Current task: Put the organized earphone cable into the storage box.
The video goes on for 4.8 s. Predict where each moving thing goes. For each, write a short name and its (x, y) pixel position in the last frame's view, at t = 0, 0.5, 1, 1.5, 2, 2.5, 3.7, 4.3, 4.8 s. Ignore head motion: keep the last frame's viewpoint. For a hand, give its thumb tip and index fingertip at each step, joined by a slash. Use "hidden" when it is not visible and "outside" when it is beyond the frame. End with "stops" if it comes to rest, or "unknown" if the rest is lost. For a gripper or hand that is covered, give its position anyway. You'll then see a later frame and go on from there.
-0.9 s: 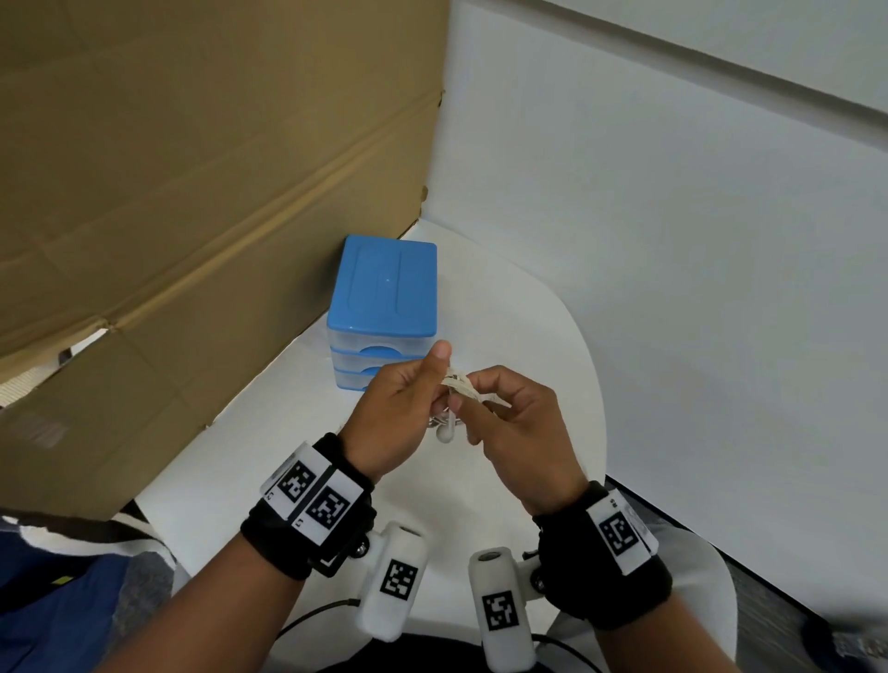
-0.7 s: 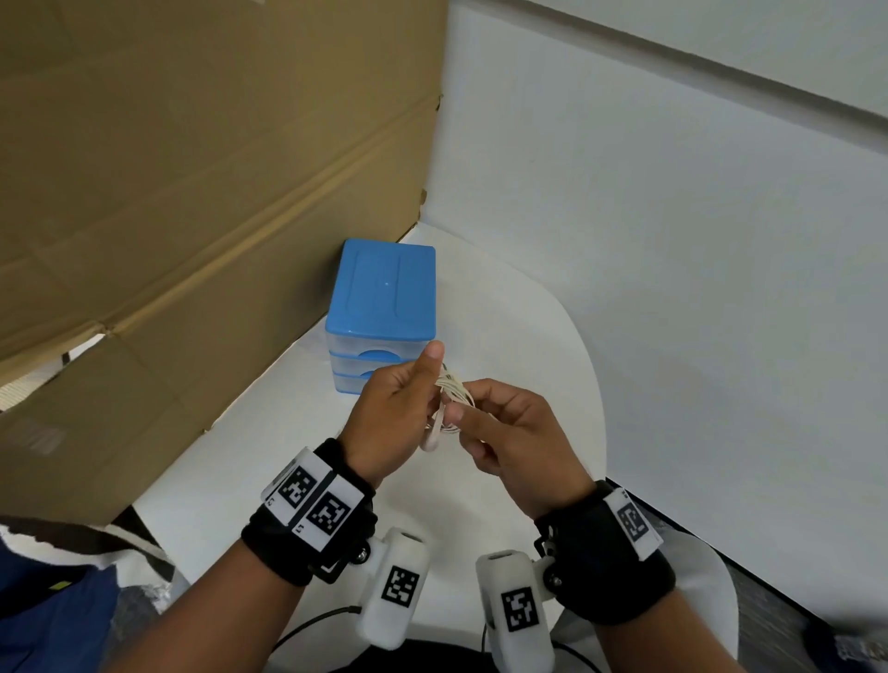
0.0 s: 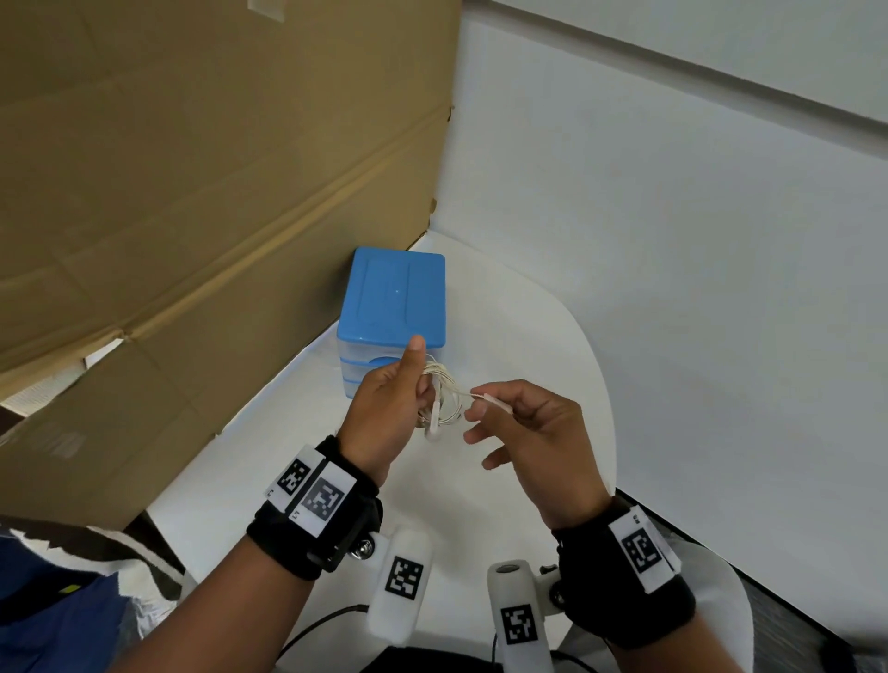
coiled white earphones: (444, 395) (458, 406) (453, 412) (469, 404) (447, 395) (440, 376) (389, 379) hidden hidden
clear drawer with blue handle: (382, 357) (382, 357) (382, 357) (382, 357) (382, 357) (382, 357) (380, 394) (410, 350) (413, 352)
left hand: (419, 337)/(432, 402) (444, 346)/(434, 404) (447, 346)/(442, 408) (462, 373)/(475, 399) (439, 379)/(449, 368) (408, 353)/(419, 364) (422, 409)/(423, 413) (402, 347)/(412, 374) (403, 374)/(407, 387)
right hand: (477, 406)/(473, 401) (478, 431)/(478, 423) (454, 417)/(449, 401) (487, 403)/(495, 391) (468, 392)/(476, 386) (458, 367)/(457, 369) (416, 355)/(423, 363) (534, 393)/(534, 405) (520, 410)/(515, 408)

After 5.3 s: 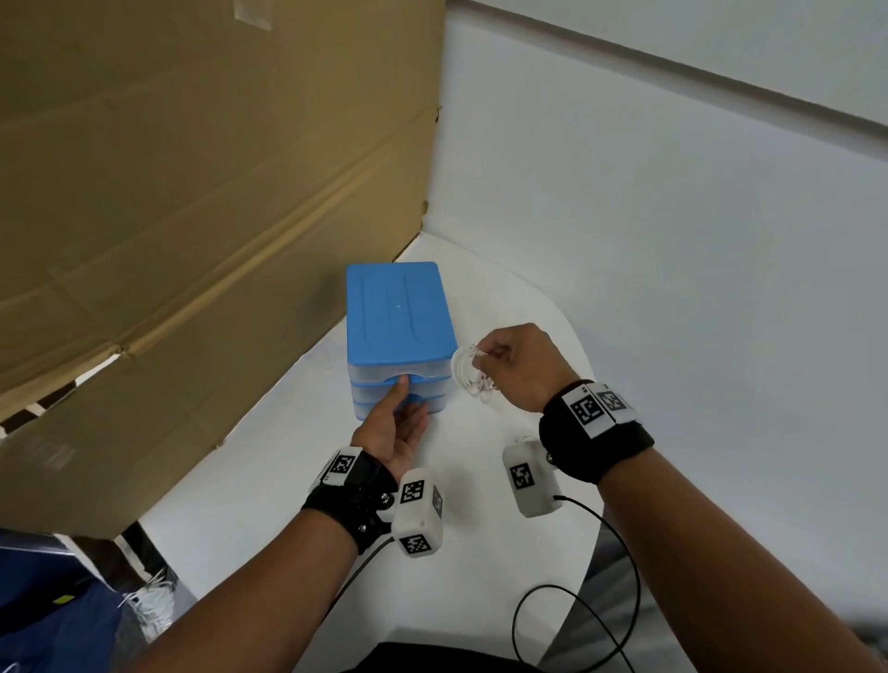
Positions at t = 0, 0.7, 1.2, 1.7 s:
coiled white earphones: (472, 370) (386, 395) (397, 388) hidden
clear drawer with blue handle: (402, 391) (380, 421) (405, 413) (406, 367)
left hand: (410, 376)/(413, 393) (417, 425)/(420, 434) (422, 430)/(418, 433) (397, 366)/(418, 379)
right hand: (477, 360)/(476, 365) (398, 384)/(401, 381) (496, 375)/(497, 372) (534, 442)/(536, 433)

